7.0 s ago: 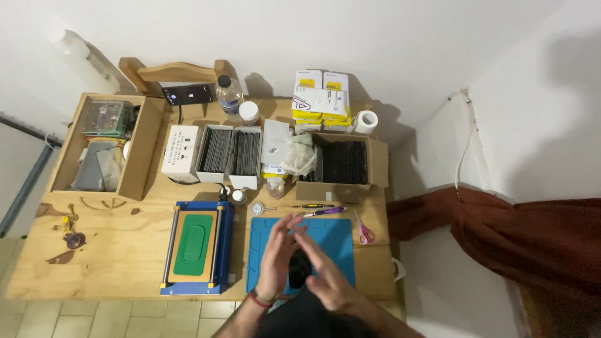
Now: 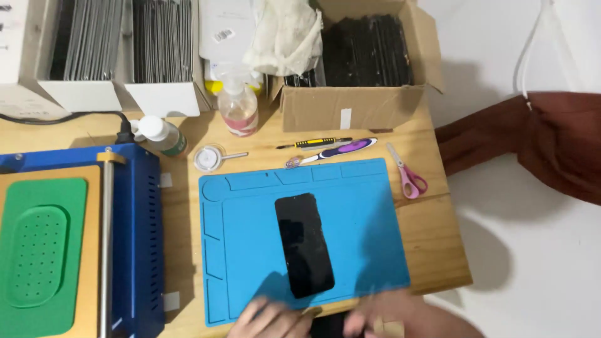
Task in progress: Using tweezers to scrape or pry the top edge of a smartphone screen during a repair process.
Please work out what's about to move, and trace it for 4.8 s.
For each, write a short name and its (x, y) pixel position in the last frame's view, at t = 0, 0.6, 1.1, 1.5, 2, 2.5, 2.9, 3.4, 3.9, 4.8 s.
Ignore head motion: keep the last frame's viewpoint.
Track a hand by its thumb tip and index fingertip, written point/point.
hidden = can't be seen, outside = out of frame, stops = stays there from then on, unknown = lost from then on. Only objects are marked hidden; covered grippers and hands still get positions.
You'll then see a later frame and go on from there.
cracked black smartphone screen: (304, 245) (309, 245) (311, 249) (309, 263) (329, 257) (296, 250) (295, 254) (297, 253) (289, 257) (302, 254)
long thin metal scraping tool: (324, 146) (324, 146) (324, 146) (324, 146) (324, 146) (324, 146) (325, 150) (325, 154) (376, 169) (359, 184)
left hand: (313, 311)/(314, 299) (322, 296)/(316, 280) (315, 292)/(311, 271) (313, 263)/(307, 240) (291, 257)/(319, 267) (304, 242)/(297, 222) (301, 241)/(292, 230) (303, 239)/(294, 225) (299, 243)/(292, 224) (308, 229)/(308, 218)
right hand: (359, 319)/(346, 312) (304, 216)/(312, 206) (304, 221)/(316, 208) (313, 240)/(316, 229) (346, 240)/(354, 227) (334, 146)/(334, 148) (329, 154)/(334, 152) (334, 157)/(335, 154) (371, 169)/(379, 157) (338, 206)/(340, 202)

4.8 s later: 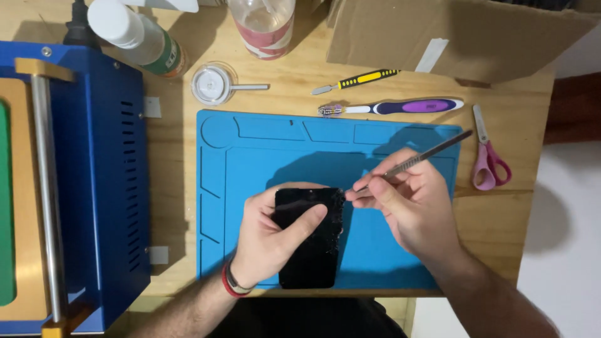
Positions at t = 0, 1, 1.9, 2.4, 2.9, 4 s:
long thin metal scraping tool: (411, 161) (425, 172) (423, 162) (421, 164) (414, 156) (414, 155)
left hand: (325, 209)/(328, 194) (331, 211)/(334, 197) (332, 211)/(336, 202) (332, 212)/(336, 202) (333, 213)/(337, 206) (335, 217)/(337, 208)
right hand: (371, 182)/(375, 176) (369, 186)/(378, 183) (366, 183)/(374, 181) (364, 184)/(372, 182) (361, 183)/(370, 184) (362, 188)/(372, 189)

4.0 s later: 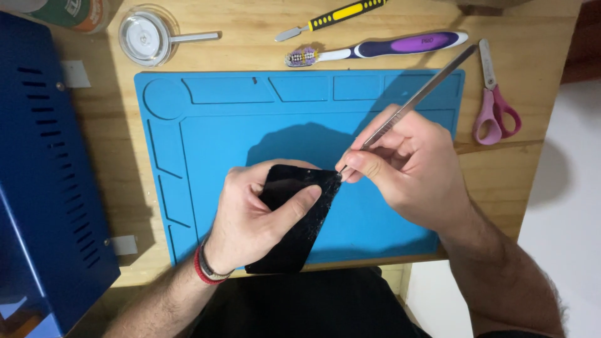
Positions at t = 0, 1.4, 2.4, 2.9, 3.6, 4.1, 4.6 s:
long thin metal scraping tool: (408, 107) (416, 106) (445, 141) (440, 143) (440, 140) (433, 143) (434, 141)
left hand: (317, 188)/(320, 178) (307, 189)/(307, 174) (300, 189)/(303, 173) (307, 188)/(310, 173) (309, 187)/(316, 174) (303, 181)/(308, 167) (307, 184)/(313, 170)
right hand: (348, 152)/(360, 153) (352, 150)/(361, 146) (367, 160)/(376, 153) (357, 163)/(367, 159) (359, 160)/(371, 155) (354, 160)/(363, 156) (357, 155)/(368, 153)

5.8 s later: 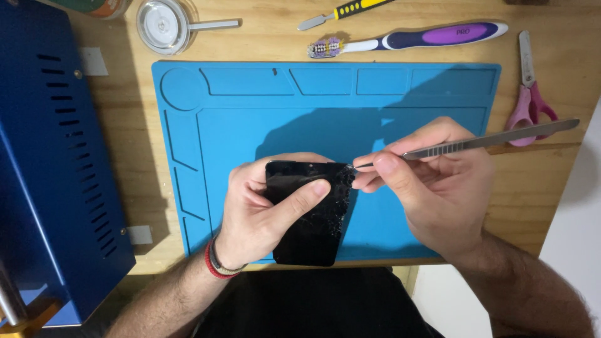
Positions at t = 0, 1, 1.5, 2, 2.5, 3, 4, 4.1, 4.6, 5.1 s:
long thin metal scraping tool: (465, 145) (457, 130) (442, 112) (437, 112) (448, 123) (446, 125) (451, 118) (450, 122) stops
left hand: (326, 185)/(333, 170) (328, 185)/(333, 169) (331, 184)/(334, 168) (329, 184)/(331, 166) (323, 177)/(322, 161) stops
right hand: (377, 156)/(388, 155) (371, 156)/(382, 156) (366, 154)/(374, 153) (368, 151)/(377, 149) (376, 142)/(381, 144) (371, 143)/(381, 146) (374, 151)/(383, 146) (372, 150)/(381, 147) stops

